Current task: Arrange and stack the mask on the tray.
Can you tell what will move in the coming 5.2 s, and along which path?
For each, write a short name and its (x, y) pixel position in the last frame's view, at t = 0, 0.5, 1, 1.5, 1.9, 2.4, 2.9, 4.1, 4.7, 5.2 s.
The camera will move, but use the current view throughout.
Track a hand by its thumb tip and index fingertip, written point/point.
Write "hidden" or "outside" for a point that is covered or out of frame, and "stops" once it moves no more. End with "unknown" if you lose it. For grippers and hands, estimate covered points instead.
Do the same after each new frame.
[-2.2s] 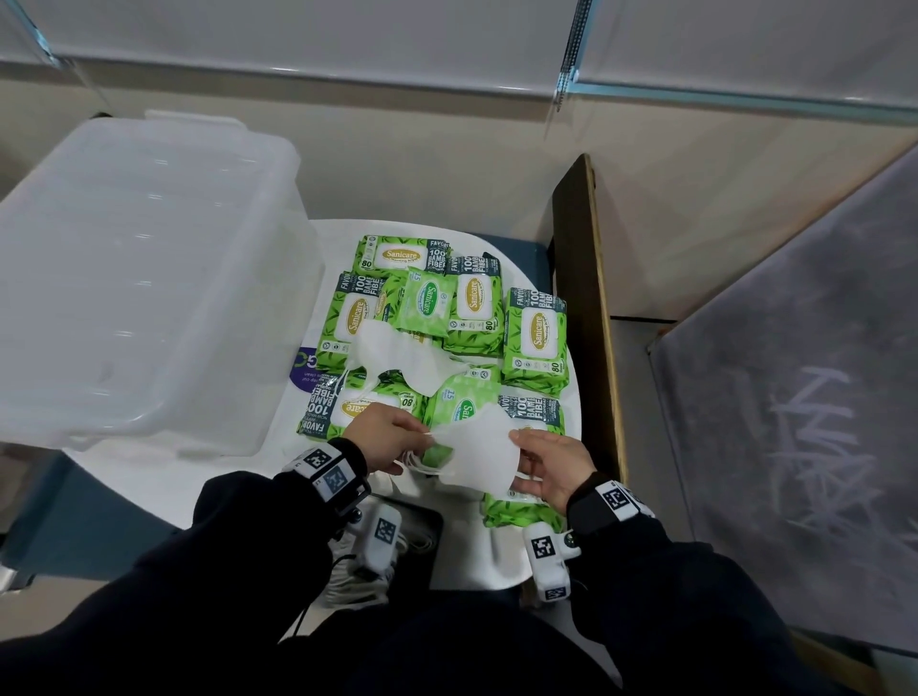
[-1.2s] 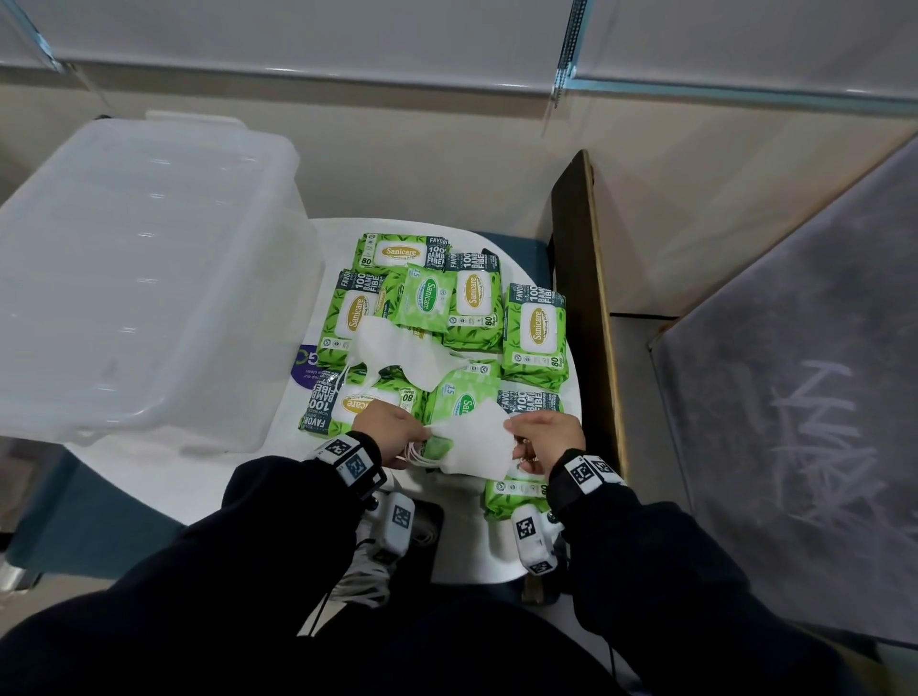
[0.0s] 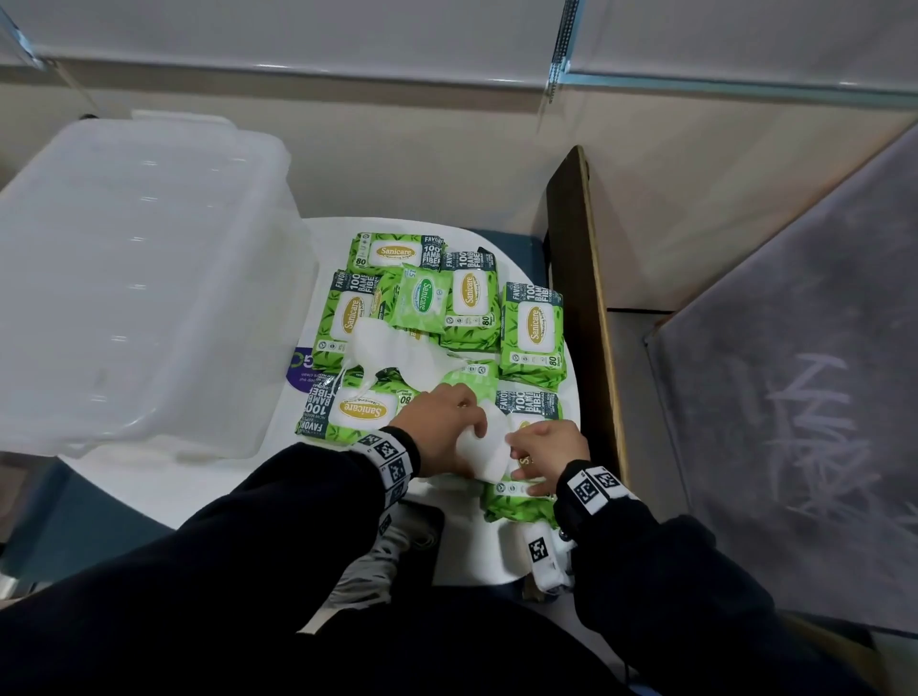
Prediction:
white folded face mask: (489, 443) (480, 416) (466, 407) hidden hidden hidden hidden hidden hidden hidden
white folded face mask: (423, 360) (423, 360) (423, 364) (357, 352) (323, 363) (306, 346) (360, 349) (339, 386) (363, 399) (423, 402)
left hand: (472, 475)/(476, 435) (464, 439)/(468, 404) (398, 382)/(414, 364) (370, 349)/(364, 353) (338, 367)/(342, 366) (330, 348)/(325, 328) (334, 345)/(335, 329) (354, 356)/(346, 354) (375, 360)/(367, 361) (422, 389)/(413, 383)
right hand: (509, 438)/(513, 444) (503, 421)/(507, 420) (431, 483)/(436, 469) (428, 405)/(429, 403) (408, 380)/(402, 381) (400, 396)/(408, 389) (434, 361)/(443, 353) (386, 366)/(385, 356) (402, 383)/(406, 379) (457, 392)/(463, 387)

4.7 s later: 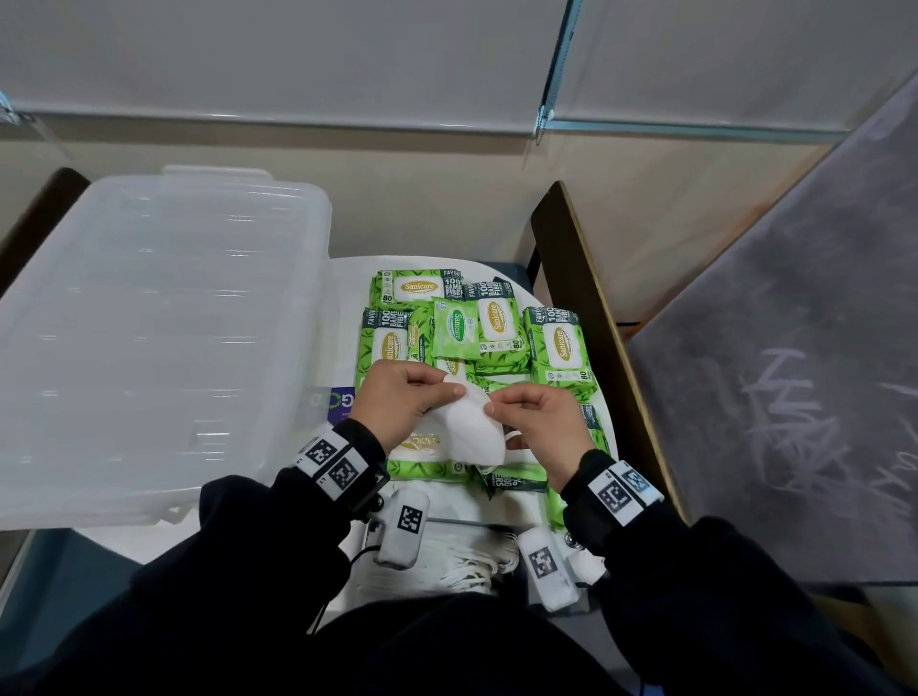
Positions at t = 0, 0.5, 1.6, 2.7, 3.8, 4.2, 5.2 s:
white folded face mask: (470, 425) (558, 417) (587, 422) (588, 422) (547, 418) (530, 416) (530, 416)
white folded face mask: hidden (418, 383) (418, 383) (418, 383) (416, 391) (418, 391) (505, 417)
left hand: (461, 389)/(452, 390) (504, 411)/(490, 408) (484, 430)/(485, 436) (522, 455)/(531, 427) (418, 499)/(424, 486) (410, 494)/(403, 496) (456, 433)/(450, 439)
right hand: (488, 408)/(491, 403) (532, 411)/(538, 405) (552, 424)/(558, 422) (555, 429)/(555, 429) (440, 399)/(438, 396) (441, 406)/(438, 398) (528, 395)/(535, 401)

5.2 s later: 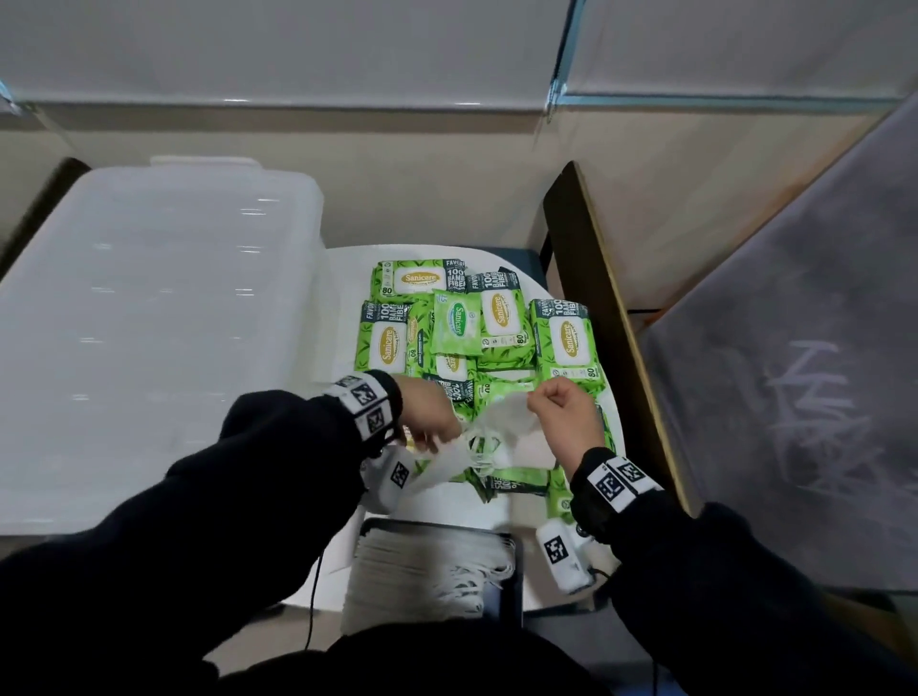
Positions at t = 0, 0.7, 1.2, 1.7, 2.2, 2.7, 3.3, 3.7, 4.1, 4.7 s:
white folded face mask: (502, 419) (524, 370) (523, 369) (538, 371) (548, 393) (548, 405) (546, 409) (543, 435) (527, 433) (528, 434)
left hand: (449, 436)/(443, 442) (490, 355)/(485, 367) (473, 337)/(459, 365) (542, 375)/(528, 330) (535, 382)/(526, 368) (526, 385)/(520, 385) (520, 382)/(519, 387) (492, 439)/(490, 434) (473, 417)/(472, 420) (479, 432)/(473, 417)
right hand: (526, 397)/(533, 403) (542, 364)/(541, 362) (526, 370)/(525, 351) (529, 384)/(528, 348) (549, 376)/(568, 380) (564, 377)/(568, 378) (565, 388)/(564, 385) (567, 430)/(570, 427) (550, 426)/(556, 424) (548, 423)/(560, 421)

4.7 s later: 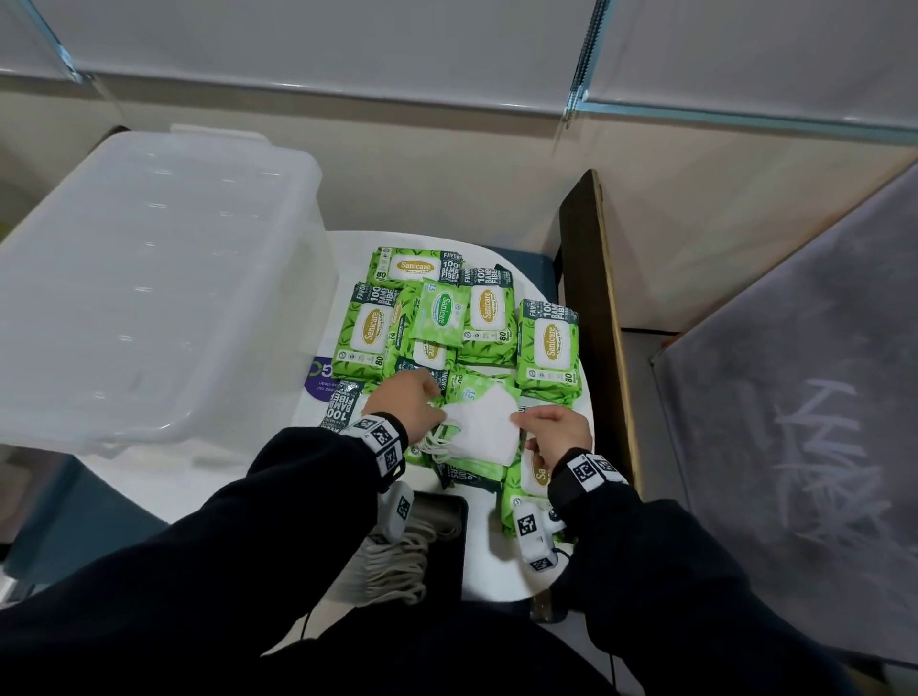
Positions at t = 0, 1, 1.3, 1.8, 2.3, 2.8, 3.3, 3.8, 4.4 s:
white folded face mask: (483, 426) (459, 425) (459, 425) (459, 425) hidden hidden hidden hidden hidden
white folded face mask: hidden hidden hidden (344, 434) (486, 411) (487, 419) (483, 426) (488, 417) (494, 396)
left hand: (440, 419)/(435, 404) (280, 484)/(309, 462) (287, 489)/(303, 477) (363, 394)/(360, 397) (482, 429)/(485, 409) (446, 411)/(442, 409) (444, 414)/(431, 410) (462, 423)/(467, 389) (474, 408)/(475, 373)
right hand: (511, 420)/(523, 420) (388, 463)/(388, 458) (380, 459)/(378, 455) (341, 455)/(343, 421) (503, 396)/(507, 398) (511, 427)/(523, 425) (505, 433)/(525, 434) (502, 417)/(520, 416) (499, 412)/(499, 400)

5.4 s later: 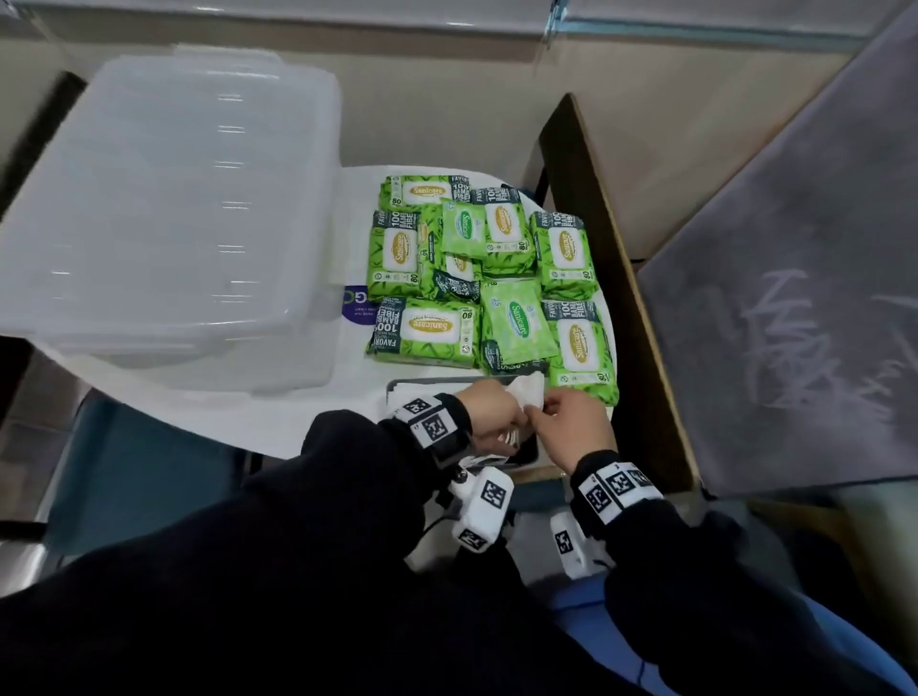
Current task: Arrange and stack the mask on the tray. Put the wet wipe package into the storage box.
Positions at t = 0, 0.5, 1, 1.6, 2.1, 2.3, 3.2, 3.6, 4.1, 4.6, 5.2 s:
white folded face mask: (525, 393) (522, 417) hidden hidden hidden hidden hidden hidden hidden hidden hidden
dark tray of white masks: (456, 419) (456, 419) (455, 426) (490, 404) stops
translucent plastic storage box: (179, 244) (179, 244) (179, 244) (179, 244) (241, 247) (225, 248) (160, 237) (172, 238) (194, 245) (198, 264) (205, 276)
translucent plastic box lid: (175, 198) (175, 198) (175, 198) (175, 198) (223, 203) (201, 210) (131, 201) (131, 193) (163, 205) (166, 230) (182, 246)
left hand: (523, 418)/(525, 417) (497, 437)/(504, 419) (404, 385)/(388, 385) (447, 326)/(440, 314) (92, 214)/(69, 197) (156, 348)/(144, 321) (204, 290)/(167, 214) (85, 320)/(148, 249) outside/(77, 268) outside/(37, 306) outside
right hand: (527, 408)/(538, 422) (530, 434)/(538, 423) (521, 412)/(522, 409) (563, 352)/(568, 349) (302, 274)/(309, 294) (293, 260)/(297, 269) (128, 370)/(153, 353) (339, 147)/(355, 165) (303, 185)/(323, 220) (346, 244)/(348, 270) (355, 288)/(354, 199)

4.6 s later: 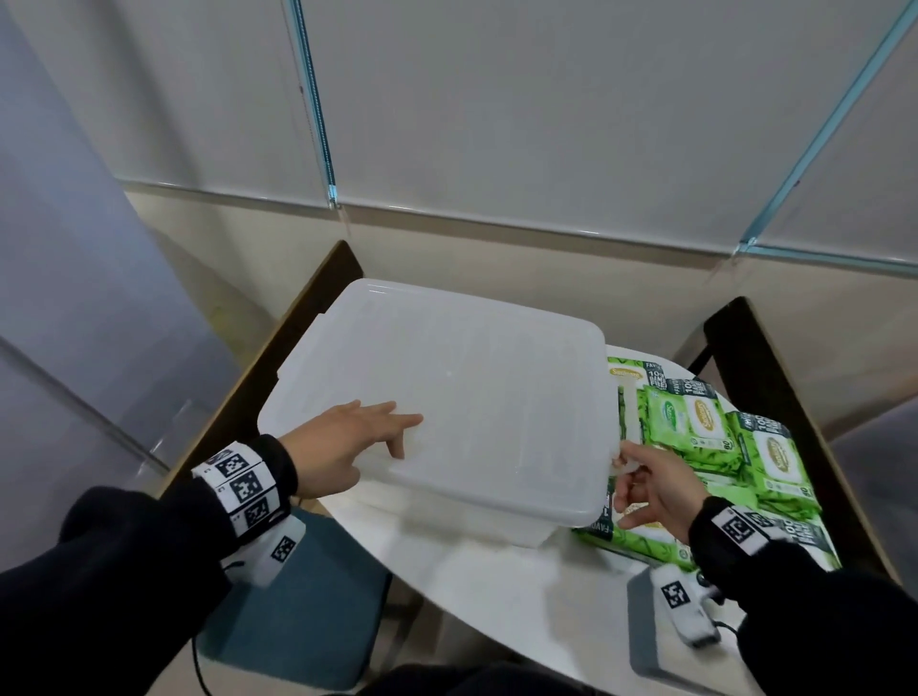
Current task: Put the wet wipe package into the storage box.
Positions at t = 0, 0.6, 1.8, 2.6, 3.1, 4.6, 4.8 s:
translucent plastic box lid: (448, 395) (460, 412) (489, 289) (481, 308) (479, 307) hidden hidden
green wet wipe package: (635, 531) (635, 531) (635, 531) (635, 531) (635, 531) (665, 531) (664, 539)
left hand: (339, 464)/(391, 465) (322, 416)/(319, 367) (398, 237)/(363, 241) (379, 252)/(360, 256) (374, 246)/(354, 250) (669, 544)/(673, 496) (675, 557)/(665, 510)
right hand: (620, 445)/(619, 469) (622, 487)/(633, 406) (626, 287)/(616, 325) (608, 301)/(601, 321) (610, 297)/(607, 319) (803, 573)/(833, 584) (806, 573)/(819, 574)

